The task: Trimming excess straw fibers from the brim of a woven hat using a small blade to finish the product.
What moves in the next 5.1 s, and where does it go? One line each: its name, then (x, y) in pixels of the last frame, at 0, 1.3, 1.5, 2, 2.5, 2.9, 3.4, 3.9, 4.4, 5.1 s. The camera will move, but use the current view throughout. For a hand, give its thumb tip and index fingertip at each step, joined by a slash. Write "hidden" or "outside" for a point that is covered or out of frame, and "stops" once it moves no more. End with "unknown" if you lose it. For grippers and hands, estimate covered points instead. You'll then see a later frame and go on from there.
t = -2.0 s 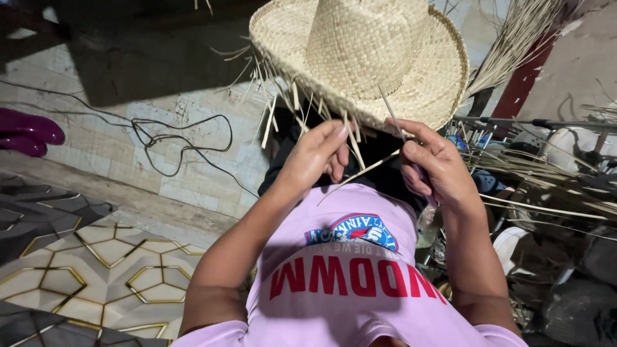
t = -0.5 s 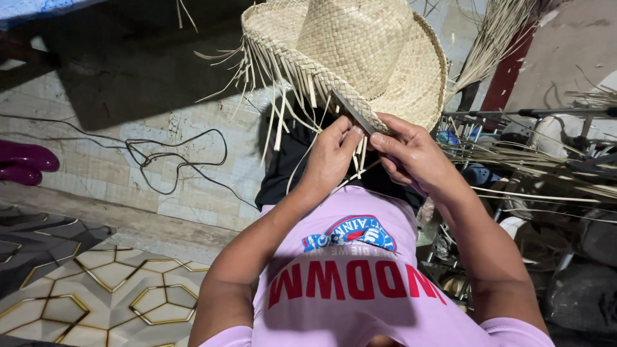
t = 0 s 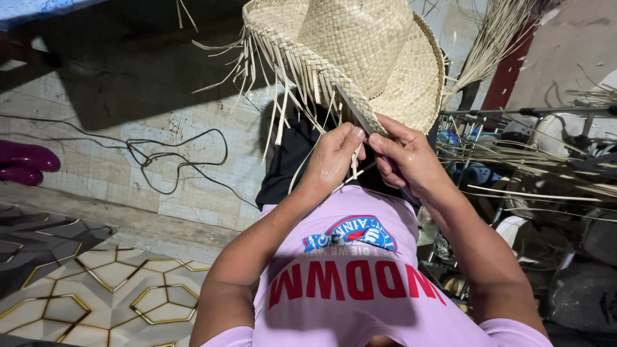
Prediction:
small knife with purple handle: (374, 135) (407, 148) (406, 146) (404, 147) (411, 136) (405, 139) (386, 139) (385, 139) (388, 137) (380, 132)
right hand: (372, 136)/(367, 110) (403, 132)/(386, 105) (404, 128)/(385, 106) (403, 131)/(383, 113) (413, 129)/(402, 117) (408, 140)/(391, 108) (385, 141)/(370, 112) (381, 136)/(368, 106) (388, 132)/(375, 107) (386, 137)/(376, 110)

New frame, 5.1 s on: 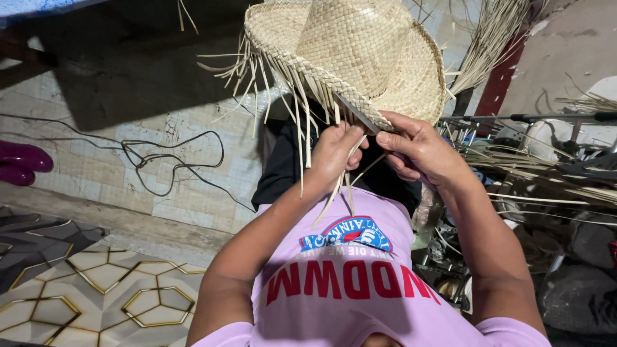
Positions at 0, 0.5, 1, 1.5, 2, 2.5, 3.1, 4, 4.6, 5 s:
woven straw hat: (347, 56) (348, 58) (350, 56) (350, 54) (346, 53) (362, 56) (360, 55) (353, 51) (357, 59) (359, 53)
small knife with purple handle: (378, 133) (376, 137) (385, 147) (394, 153) (398, 130) (415, 135) (430, 100) (430, 108) (427, 125) (383, 129)
bunch of straw trimmings: (341, 173) (342, 168) (341, 132) (357, 205) (98, 97) outside hidden hidden hidden hidden
bunch of straw trimmings: hidden hidden hidden hidden hidden hidden hidden hidden (345, 126) (356, 142)
left hand: (358, 124)/(360, 140) (360, 124)/(367, 151) (347, 123)/(355, 136) (373, 193)/(375, 208) (109, 102)/(116, 114) outside (230, 3)/outside (339, 91)/(344, 102) (360, 118)/(359, 118) (365, 127)/(368, 129)
right hand: (384, 138)/(374, 111) (377, 137)/(367, 112) (382, 145)/(372, 123) (386, 139)/(372, 119) (403, 134)/(374, 102) (397, 155)/(400, 107) (413, 109)/(414, 104) (414, 107)/(414, 108) (413, 134)/(412, 108) (386, 137)/(378, 100)

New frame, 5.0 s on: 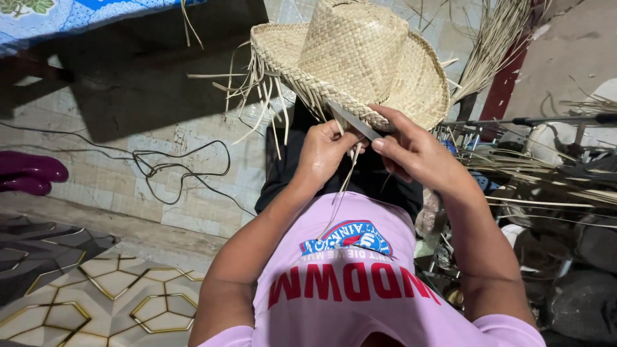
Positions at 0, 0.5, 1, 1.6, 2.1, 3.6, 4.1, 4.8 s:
small knife with purple handle: (376, 138) (375, 136) (374, 139) (374, 138) (374, 136) (401, 159) (398, 151) (379, 140)
bunch of straw trimmings: (351, 150) (350, 147) (349, 149) (351, 155) (340, 140) hidden hidden hidden
left hand: (360, 136)/(362, 138) (359, 135)/(360, 138) (356, 137)/(356, 141) (361, 135)/(362, 137) (359, 131)/(357, 153) outside (345, 136)/(340, 132) (351, 127)/(351, 130)
right hand: (379, 145)/(371, 110) (378, 140)/(370, 113) (377, 142)/(368, 116) (377, 140)/(367, 115) (376, 140)/(369, 116) (390, 144)/(376, 123) (386, 138)/(367, 119) (382, 142)/(374, 118)

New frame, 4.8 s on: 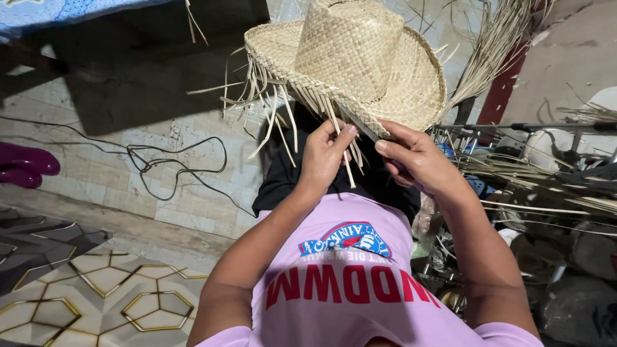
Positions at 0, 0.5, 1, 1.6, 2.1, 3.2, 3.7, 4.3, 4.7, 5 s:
woven straw hat: (347, 66) (347, 64) (343, 63) (342, 63) (344, 62) (348, 66) (349, 62) (345, 61) (353, 60) (358, 56)
small knife with purple handle: (380, 143) (369, 135) (376, 142) (373, 143) (381, 153) (363, 137) (369, 143) (382, 140) (399, 105) (406, 98)
bunch of straw trimmings: hidden hidden hidden hidden (340, 151) (334, 155) (330, 149) (390, 233) (288, 130) (205, 47)
left hand: (352, 130)/(352, 132) (360, 135)/(358, 136) (355, 131)/(356, 138) (356, 133)/(357, 135) (353, 134)/(355, 138) (349, 134)/(355, 143) (343, 132)/(350, 136) (386, 233)/(389, 247) (323, 166)/(331, 191) (170, 18)/(176, 7)
right hand: (383, 145)/(375, 120) (372, 137)/(363, 115) (375, 134)/(363, 113) (374, 139)/(363, 117) (374, 141)/(361, 118) (368, 140)/(357, 120) (369, 140)/(359, 119) (384, 130)/(362, 116) (390, 104)/(369, 88) (404, 80)/(372, 80)

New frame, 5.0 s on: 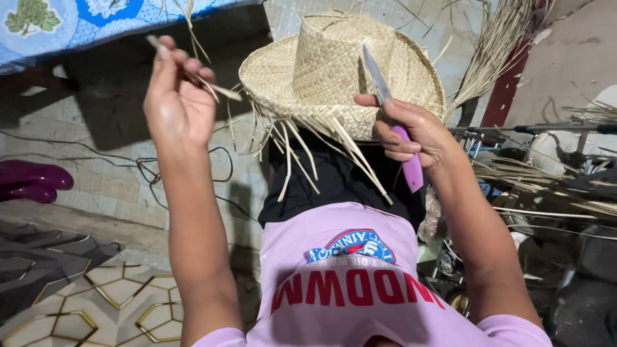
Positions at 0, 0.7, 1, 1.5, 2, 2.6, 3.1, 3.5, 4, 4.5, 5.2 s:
woven straw hat: (343, 77) (347, 67) (349, 75) (349, 80) (350, 80) (337, 93) (334, 88) (336, 88) (334, 89) (333, 88) (332, 81)
small knife with purple handle: (391, 116) (454, 111) (452, 101) (452, 104) (486, 108) (435, 130) (417, 153) (420, 153) (389, 141) (349, 148) (354, 151)
left hand: (162, 53)/(167, 43) outside outside (293, 141)/(307, 146) (327, 167)/(332, 156) (320, 143)/(324, 144) (351, 152)/(348, 148) (345, 142)/(346, 149) (338, 138)/(335, 144) (340, 144)/(333, 154) (336, 145)/(332, 150)
right hand: (389, 98)/(358, 99) (424, 129)/(425, 92) (422, 112)/(427, 92) (423, 111)/(426, 94) (456, 108)/(464, 88) (402, 138)/(413, 116) (393, 163)/(398, 146) (395, 163)/(401, 143) (387, 146)/(375, 119) (354, 150)/(346, 121) (353, 149)/(344, 127)

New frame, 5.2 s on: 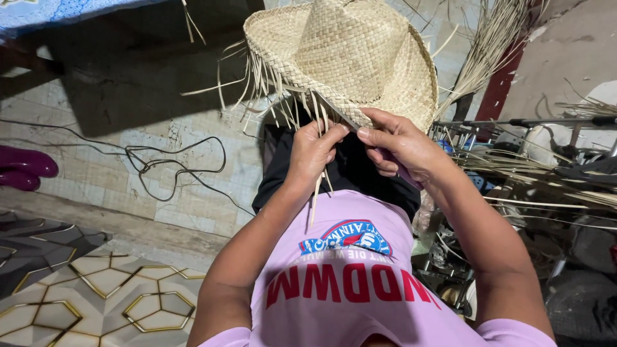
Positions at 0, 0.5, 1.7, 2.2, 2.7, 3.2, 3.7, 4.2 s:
small knife with purple handle: (364, 136) (363, 138) (372, 146) (373, 148) (383, 161) (386, 140) (386, 139) (390, 149)
left hand: (345, 129)/(341, 134) (342, 130)/(339, 135) (351, 125)/(347, 124) (349, 123)/(344, 123) (232, 39)/(236, 35) (273, 45)/(282, 52) (331, 148)/(332, 134) (350, 134)/(346, 143)
right hand: (364, 133)/(354, 110) (364, 135)/(354, 111) (367, 134)/(353, 113) (367, 136)/(354, 115) (369, 145)/(356, 123) (383, 127)/(363, 108) (386, 128)/(367, 119) (388, 136)/(371, 126)

